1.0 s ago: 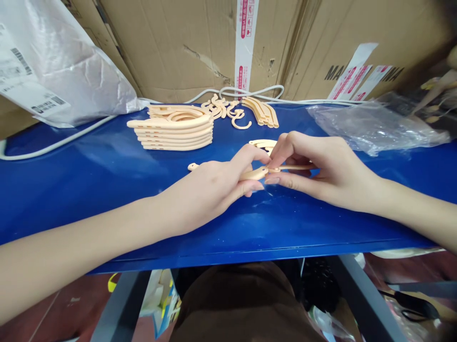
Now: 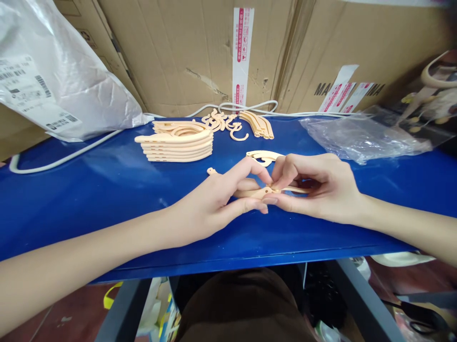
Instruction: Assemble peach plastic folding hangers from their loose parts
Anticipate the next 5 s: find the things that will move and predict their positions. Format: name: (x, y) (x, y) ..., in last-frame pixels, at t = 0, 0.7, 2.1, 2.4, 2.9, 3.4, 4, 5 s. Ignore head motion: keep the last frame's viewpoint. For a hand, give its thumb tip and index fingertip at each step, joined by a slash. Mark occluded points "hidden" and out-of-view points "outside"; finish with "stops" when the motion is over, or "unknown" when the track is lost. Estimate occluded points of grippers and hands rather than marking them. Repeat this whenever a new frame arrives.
peach curved hanger arm: (245, 194) (241, 196) (239, 180) (238, 182) (237, 184) (238, 186) (237, 181) (236, 197)
peach hanger hook piece: (293, 189) (272, 190) (290, 182) (290, 177) (272, 172) (270, 176) (271, 181) (281, 199)
left hand: (265, 200)/(264, 191) (265, 205)/(258, 195) (260, 188)/(275, 173) (262, 190)/(275, 171) (264, 195)/(274, 171) (267, 196)/(274, 179) (263, 189)/(272, 176) (255, 199)/(257, 197)
right hand: (258, 204)/(282, 200) (255, 206)/(278, 198) (261, 203)/(277, 191) (263, 202)/(280, 184) (256, 195)/(279, 183) (260, 200)/(279, 183) (260, 204)/(279, 189) (254, 216)/(272, 208)

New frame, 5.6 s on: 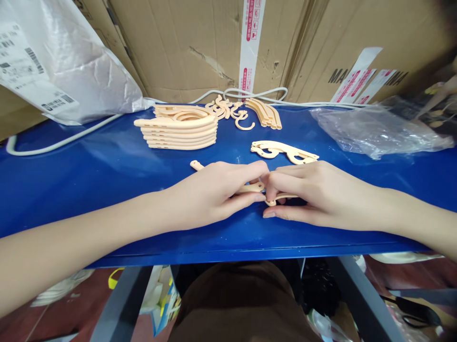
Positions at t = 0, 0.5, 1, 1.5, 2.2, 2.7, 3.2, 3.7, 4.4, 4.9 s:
peach curved hanger arm: (245, 188) (245, 188) (243, 188) (241, 189) (241, 190) (240, 184) (239, 183) (238, 187) (245, 171) (243, 169)
peach hanger hook piece: (286, 196) (286, 195) (286, 195) (284, 197) (285, 198) (289, 193) (293, 178) (290, 176) (274, 164) (276, 160)
left hand: (259, 193)/(261, 198) (259, 192)/(259, 199) (258, 192)/(261, 198) (261, 194)/(265, 199) (261, 195)/(264, 200) (262, 187)/(262, 189) (262, 185)/(258, 188) (253, 196)/(253, 193) (264, 173)/(261, 170) (268, 174)/(263, 160)
right hand: (263, 209)/(276, 208) (262, 209)/(276, 207) (262, 211)/(276, 207) (264, 208)/(275, 207) (264, 207)/(278, 209) (261, 206)/(278, 207) (263, 190)/(278, 189) (270, 186)/(276, 182) (266, 179)/(277, 171) (266, 177)/(279, 164)

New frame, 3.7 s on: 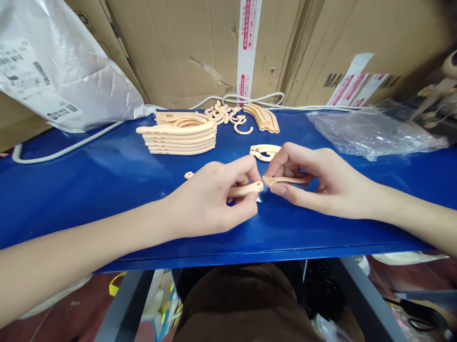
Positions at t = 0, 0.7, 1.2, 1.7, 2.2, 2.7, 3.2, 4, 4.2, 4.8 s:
peach curved hanger arm: (238, 191) (244, 175) (242, 174) (240, 181) (240, 183) (246, 189) (209, 176) (217, 172) (217, 160) (219, 154)
peach hanger hook piece: (288, 180) (271, 168) (273, 164) (273, 173) (275, 178) (271, 188) (272, 190) (274, 193) (272, 192) (276, 181)
left hand: (252, 199)/(252, 197) (263, 177)/(260, 174) (266, 178)/(261, 164) (268, 185)/(265, 179) (268, 188)/(263, 184) (265, 184)/(264, 194) (254, 197)/(263, 206) (251, 210)/(270, 209) (257, 187)/(267, 196) (257, 182)/(268, 185)
right hand: (268, 189)/(274, 185) (265, 183)/(275, 175) (264, 181)/(277, 168) (266, 195)/(275, 176) (269, 192)/(281, 176) (269, 202)/(276, 193) unknown

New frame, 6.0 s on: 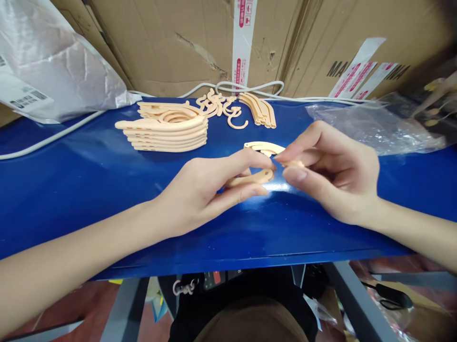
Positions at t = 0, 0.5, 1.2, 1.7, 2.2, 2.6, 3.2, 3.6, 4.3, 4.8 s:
peach curved hanger arm: (243, 181) (234, 179) (239, 177) (243, 177) (244, 176) (245, 178) (245, 178) stops
peach hanger hook piece: (293, 165) (284, 163) (273, 160) (272, 165) (278, 162) (278, 166) (280, 165) (283, 170) stops
left hand: (266, 185)/(271, 175) (258, 179)/(263, 170) (261, 180)/(272, 161) (267, 182)/(278, 165) (264, 181)/(276, 156) (264, 182)/(275, 161) (264, 187)/(281, 161) (259, 185)/(273, 161) (262, 182)/(293, 156) (262, 181)/(272, 147)

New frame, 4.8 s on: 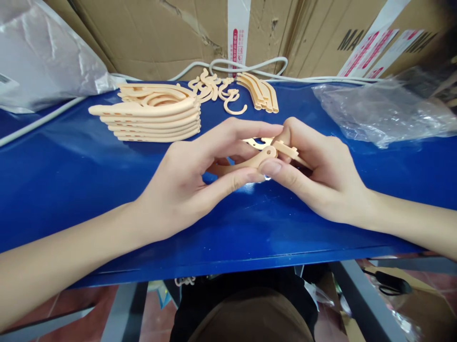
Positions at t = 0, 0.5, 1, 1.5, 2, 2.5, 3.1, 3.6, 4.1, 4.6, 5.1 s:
peach curved hanger arm: (241, 166) (240, 167) (242, 165) (246, 169) (253, 177) (240, 175) (236, 185) (229, 165) (224, 155) (229, 156) (228, 156)
peach hanger hook piece: (293, 154) (285, 156) (282, 161) (279, 169) (279, 176) (284, 171) (289, 175) (287, 168) (264, 132) (263, 135) (268, 140)
left hand: (264, 172)/(277, 130) (260, 173)/(294, 158) (260, 174)/(289, 166) (265, 175)/(290, 176) (262, 172)/(268, 186) (258, 176)/(256, 186) (256, 185)/(253, 188) (252, 168)/(255, 155) (251, 157)/(256, 138) (257, 165)/(269, 131) (256, 162)/(268, 142)
right hand: (244, 159)/(295, 167) (248, 166)/(281, 170) (257, 173)/(262, 171) (254, 179)/(259, 182) (253, 197)/(281, 195) (259, 190)/(257, 172) (272, 185)/(235, 151) (284, 148)/(265, 156) (264, 144)/(260, 142) (253, 154)/(264, 151) (253, 159)/(273, 155)

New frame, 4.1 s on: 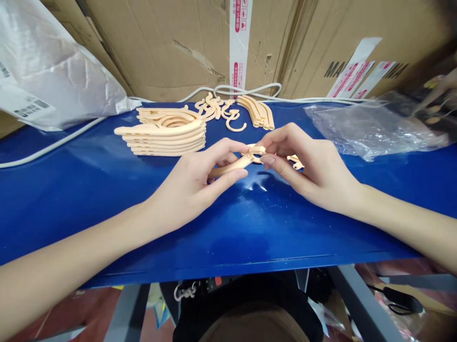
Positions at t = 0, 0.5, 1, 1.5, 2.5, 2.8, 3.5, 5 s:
peach curved hanger arm: (226, 169) (231, 170) (230, 170) (230, 172) (226, 178) (224, 183) (221, 188) (220, 190)
peach hanger hook piece: (260, 150) (258, 153) (262, 158) (264, 166) (262, 172) (262, 175) (263, 181) (264, 172)
left hand: (249, 171)/(254, 154) (254, 178)/(264, 149) (253, 176)/(263, 159) (253, 179)/(261, 171) (251, 181)/(250, 180) (251, 187)/(250, 190) (252, 186)/(248, 194) (251, 185)/(243, 196)
right hand: (260, 160)/(257, 158) (251, 169)/(260, 166) (250, 173)/(268, 170) (265, 169)/(267, 176) (264, 174)/(263, 182) (269, 177)/(258, 187) (264, 186)/(254, 191) (269, 176)/(255, 189)

